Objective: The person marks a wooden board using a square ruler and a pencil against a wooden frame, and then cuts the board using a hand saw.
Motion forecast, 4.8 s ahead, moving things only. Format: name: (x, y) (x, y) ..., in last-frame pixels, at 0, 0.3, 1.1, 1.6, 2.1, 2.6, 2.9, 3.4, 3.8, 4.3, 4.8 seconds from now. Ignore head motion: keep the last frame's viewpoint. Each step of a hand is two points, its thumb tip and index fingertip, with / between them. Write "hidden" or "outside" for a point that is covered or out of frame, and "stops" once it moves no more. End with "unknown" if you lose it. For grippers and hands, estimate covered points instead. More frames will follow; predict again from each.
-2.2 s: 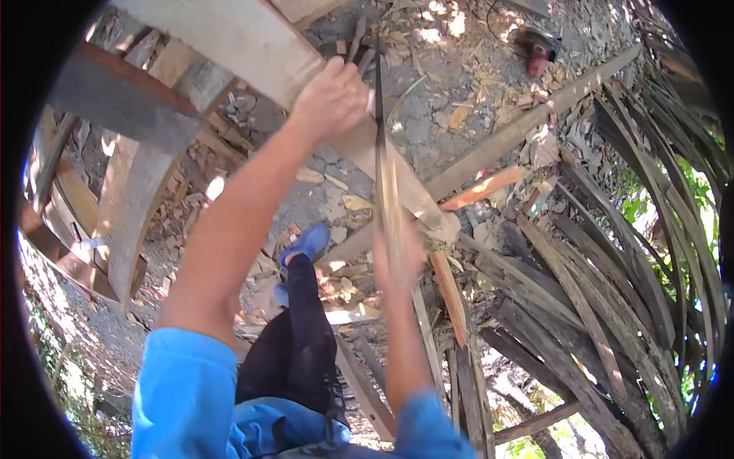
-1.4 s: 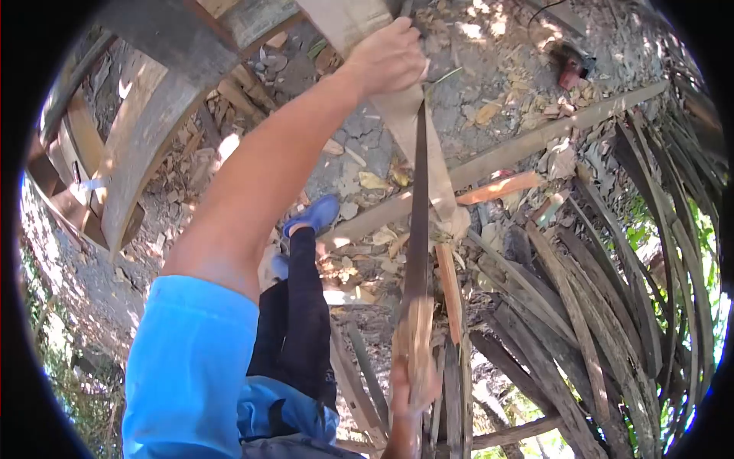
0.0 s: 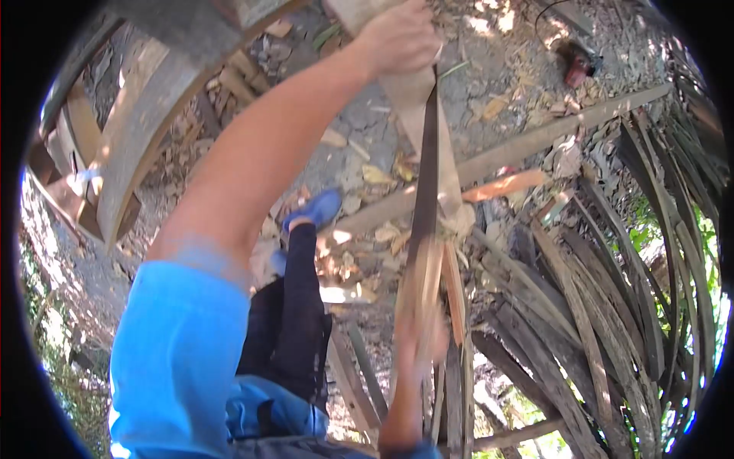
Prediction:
hand saw with wooden handle: (424, 224) (443, 64) (415, 261) (430, 228) (438, 213) (431, 205) (449, 66) (452, 62) (443, 64) stops
left hand: (430, 53)/(415, 49) (432, 49)/(415, 46) (435, 48)/(414, 40) (437, 44)/(417, 41) (439, 44)/(419, 42) (433, 50)/(412, 45) (441, 49)/(422, 46) (444, 48)/(428, 43) (441, 47)/(426, 40) (444, 46)/(427, 41) (320, 184)/(318, 172)
right hand: (410, 290)/(420, 281) (423, 149)/(424, 149) (394, 330)/(406, 317) (416, 332)/(444, 299) (424, 295)/(452, 253) (419, 281)/(430, 255) (421, 138)/(446, 116) (424, 131)/(464, 101) (418, 141)/(451, 106) (419, 142)/(448, 109) (417, 138)/(436, 115)

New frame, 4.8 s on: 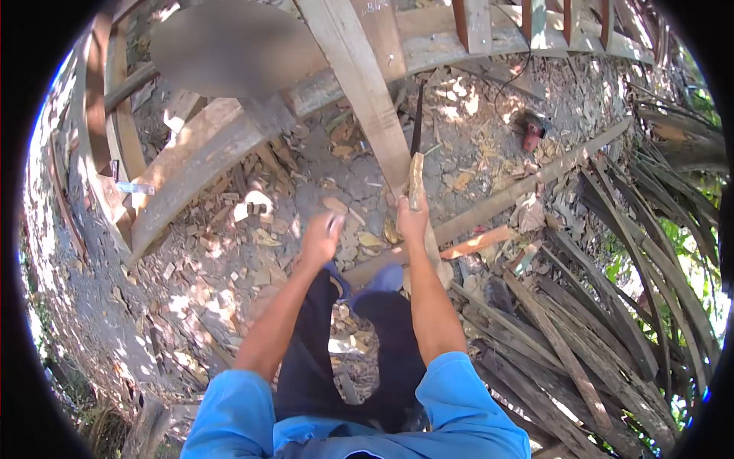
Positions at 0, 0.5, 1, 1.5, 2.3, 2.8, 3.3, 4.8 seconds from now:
hand saw with wooden handle: (416, 149) (417, 148) (427, 153) (419, 150) (415, 248) (413, 250) (410, 260) (410, 259)
left hand: (344, 221)/(342, 216) (399, 225)/(381, 208) (449, 207)/(422, 170) (440, 203)/(426, 172) (447, 331)/(433, 287) (442, 335)/(428, 290) (437, 341)/(425, 299) (437, 329)/(429, 289)
right hand: (400, 198)/(412, 184) (400, 196)/(412, 183) (403, 210)/(421, 190) (402, 222)/(408, 212) (414, 304)/(413, 286) (404, 273)/(423, 254) (401, 317)/(412, 296) (399, 317)/(404, 298)

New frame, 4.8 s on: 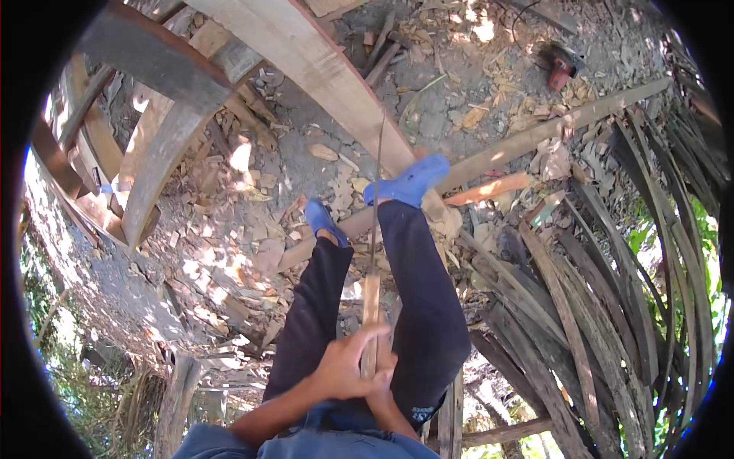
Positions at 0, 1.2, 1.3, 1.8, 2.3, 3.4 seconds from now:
hand saw with wooden handle: (373, 248) (382, 117) (379, 172) (377, 184) (374, 199) (371, 263)
left hand: (388, 350)/(384, 301) (395, 232)/(391, 185) (393, 296)/(385, 247) (395, 283)/(387, 234) (392, 300)/(385, 251) (387, 373)/(385, 325)
right hand: (363, 311)/(373, 287) (362, 199)/(378, 177) (361, 269)/(382, 242) (367, 245)/(383, 223) (360, 248)/(384, 219) (376, 334)/(379, 312)

